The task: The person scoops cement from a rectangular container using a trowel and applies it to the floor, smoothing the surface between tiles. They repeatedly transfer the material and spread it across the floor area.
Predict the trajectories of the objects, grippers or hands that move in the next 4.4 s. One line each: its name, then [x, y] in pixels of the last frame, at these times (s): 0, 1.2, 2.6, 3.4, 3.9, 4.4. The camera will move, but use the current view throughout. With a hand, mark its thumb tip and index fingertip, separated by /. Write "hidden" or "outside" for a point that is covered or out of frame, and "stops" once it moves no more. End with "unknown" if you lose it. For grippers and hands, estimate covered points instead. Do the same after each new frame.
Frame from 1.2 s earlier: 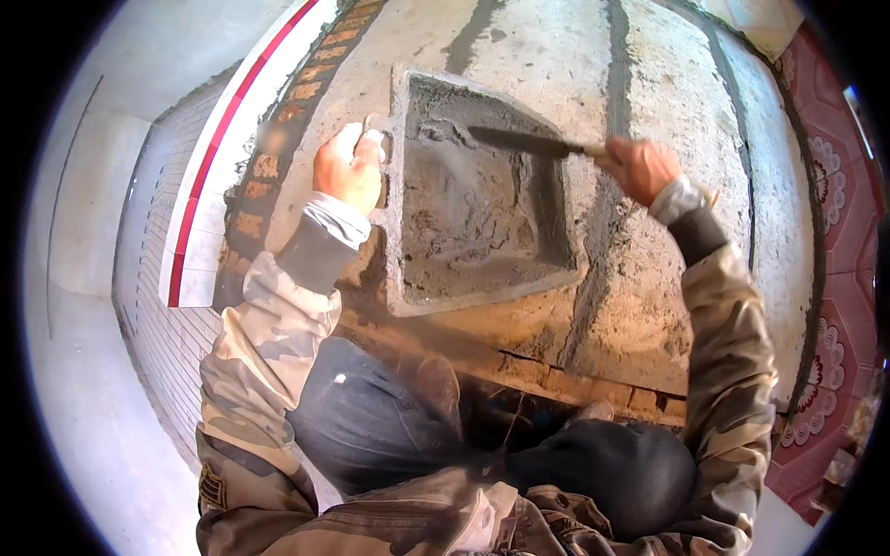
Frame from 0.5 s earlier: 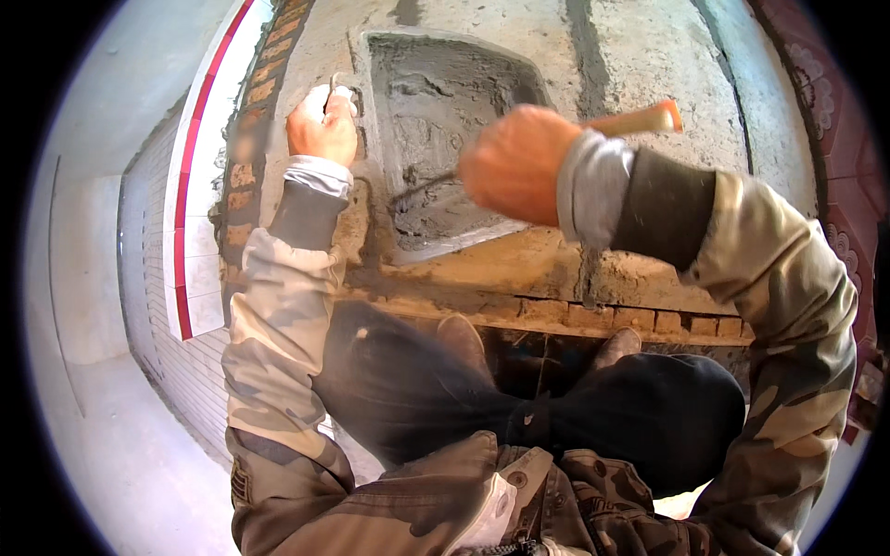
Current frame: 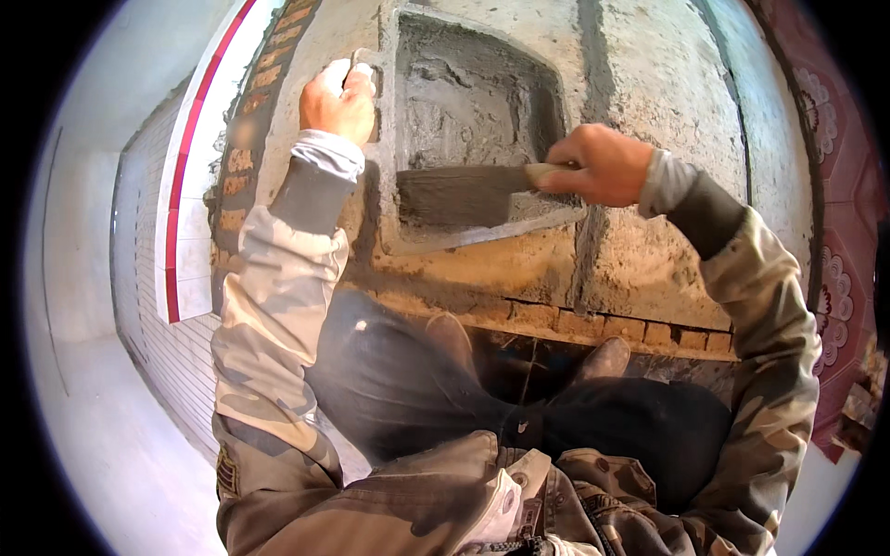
wooden-handled trowel: [508, 179] [535, 186] [616, 241] [633, 284] [626, 309] [623, 301]
rectangular cement container: [470, 133] [498, 135] [465, 139] [445, 164] stops
left hand: [362, 67]/[361, 78] [414, 55]/[409, 68] [330, 71]/[339, 85] [296, 71]/[302, 76] unknown
right hand: [545, 179]/[560, 180] [576, 199]/[590, 203] [643, 270]/[649, 286] [635, 326]/[638, 326] [642, 338]/[648, 334] [643, 323]/[648, 315]

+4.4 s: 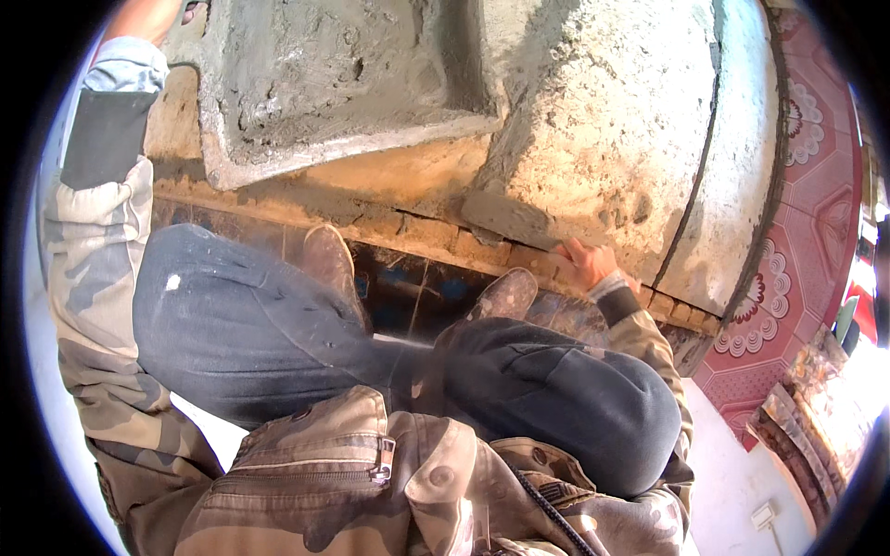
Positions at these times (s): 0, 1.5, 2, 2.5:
wooden-handled trowel: [537, 231] [530, 206] [536, 175] [565, 119]
right hand: [557, 259]/[564, 252] [556, 206]/[569, 197] [561, 184]/[577, 182] [585, 138]/[598, 155]

